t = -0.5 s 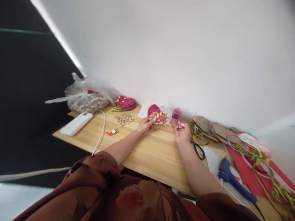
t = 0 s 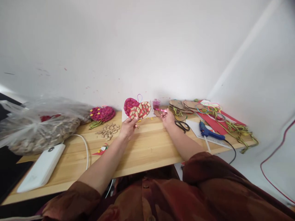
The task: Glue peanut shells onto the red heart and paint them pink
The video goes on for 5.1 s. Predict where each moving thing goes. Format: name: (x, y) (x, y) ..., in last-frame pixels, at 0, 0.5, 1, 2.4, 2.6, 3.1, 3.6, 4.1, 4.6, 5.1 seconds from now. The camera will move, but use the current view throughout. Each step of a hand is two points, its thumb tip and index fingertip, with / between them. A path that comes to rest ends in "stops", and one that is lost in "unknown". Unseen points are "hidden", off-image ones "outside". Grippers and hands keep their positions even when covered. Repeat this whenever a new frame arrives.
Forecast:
red heart covered with peanut shells: (137, 109) (139, 117) (155, 130) (151, 124) (150, 122) (147, 120) (146, 118) (146, 120) (144, 117) (141, 116)
white paintbrush stained pink: (161, 112) (162, 112) (163, 112) (158, 99) stops
left hand: (140, 117)/(136, 116) (140, 127)/(137, 126) (152, 143)/(148, 141) (150, 130)/(148, 133) (148, 128)/(146, 131) (148, 126)/(146, 128) (143, 122)/(143, 125) (147, 126)/(144, 126) (144, 123)/(142, 124) (143, 122)/(140, 123)

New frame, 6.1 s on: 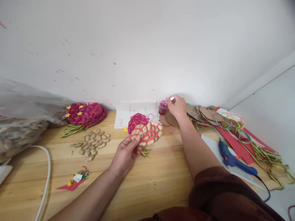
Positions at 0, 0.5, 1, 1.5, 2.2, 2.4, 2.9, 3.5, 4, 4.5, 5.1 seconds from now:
white paintbrush stained pink: (170, 101) (168, 101) (168, 100) (170, 100) (174, 106) (167, 119) (165, 123) (170, 120) (167, 123) (157, 133) (154, 136)
left hand: (142, 137)/(140, 138) (143, 138)/(141, 137) (143, 137)/(141, 139) (143, 136)/(141, 140) (143, 137)/(140, 140) (144, 139)/(141, 141) (144, 138)/(141, 140) (142, 137)/(138, 138) (141, 136)/(137, 138) (144, 138)/(140, 145) (144, 141)/(141, 145)
right hand: (167, 98)/(167, 101) (166, 99)/(166, 101) (165, 98)/(166, 100) (167, 98)/(168, 100) (181, 96)/(179, 105) (172, 113)/(175, 118) (173, 120)/(171, 122) (177, 117)/(175, 119) (173, 121)/(172, 121) (157, 134)/(157, 131) (152, 137)/(151, 135)

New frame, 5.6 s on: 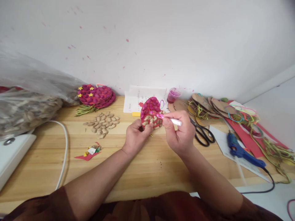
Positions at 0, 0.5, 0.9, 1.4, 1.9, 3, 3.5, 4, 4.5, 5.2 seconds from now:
right hand: (164, 119)/(164, 117) (164, 120)/(163, 118) (162, 121)/(162, 120) (163, 120)/(162, 119) (166, 118)/(165, 118) (168, 117)/(167, 116) (171, 115)/(170, 115) (163, 120)/(162, 119) (161, 122)/(160, 121) (161, 121)/(160, 120)

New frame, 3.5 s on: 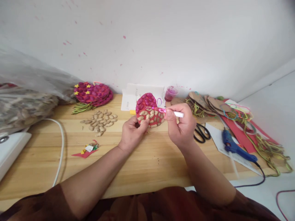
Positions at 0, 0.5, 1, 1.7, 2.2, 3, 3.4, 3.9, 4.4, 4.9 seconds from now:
white paintbrush stained pink: (168, 112) (162, 115) (161, 118) (161, 117) (161, 117) (164, 115) (161, 114) (161, 115) (163, 114) (163, 113)
right hand: (167, 112)/(166, 112) (160, 117)/(159, 115) (157, 118)/(156, 117) (158, 118)/(156, 117) (158, 118)/(157, 118) (161, 115)/(160, 114) (160, 115)/(159, 114) (160, 116)/(158, 116) (162, 114)/(160, 114) (164, 113)/(163, 114)

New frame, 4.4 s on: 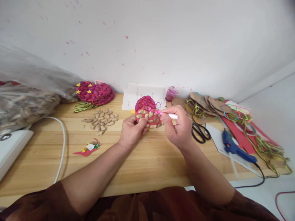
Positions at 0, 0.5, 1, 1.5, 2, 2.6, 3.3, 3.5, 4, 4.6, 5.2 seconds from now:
red heart covered with peanut shells: (147, 113) (149, 112) (149, 113) (149, 113) (150, 113) (151, 113) (153, 116) stops
white paintbrush stained pink: (165, 114) (165, 113) (169, 112) (181, 99) (178, 87) (178, 87) (169, 110) (167, 113) stops
right hand: (163, 114)/(162, 114) (165, 113)/(165, 114) (169, 111)/(168, 113) (186, 94)/(184, 98) (173, 85)/(176, 89) (174, 85)/(176, 89) (169, 109)/(168, 109) (166, 112)/(166, 111) (167, 112)/(166, 113) (166, 113)/(165, 114) (164, 114)/(164, 115)

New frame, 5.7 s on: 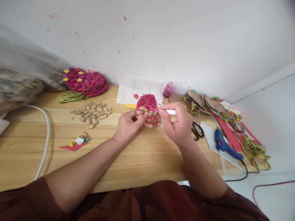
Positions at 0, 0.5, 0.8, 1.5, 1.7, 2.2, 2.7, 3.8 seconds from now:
white paintbrush stained pink: (162, 110) (163, 111) (164, 110) (167, 109) (170, 107) (171, 107) stops
right hand: (161, 110)/(161, 111) (162, 111)/(162, 111) (164, 109)/(164, 109) (169, 108)/(168, 108) (170, 106)/(170, 108) (172, 106)/(171, 107) stops

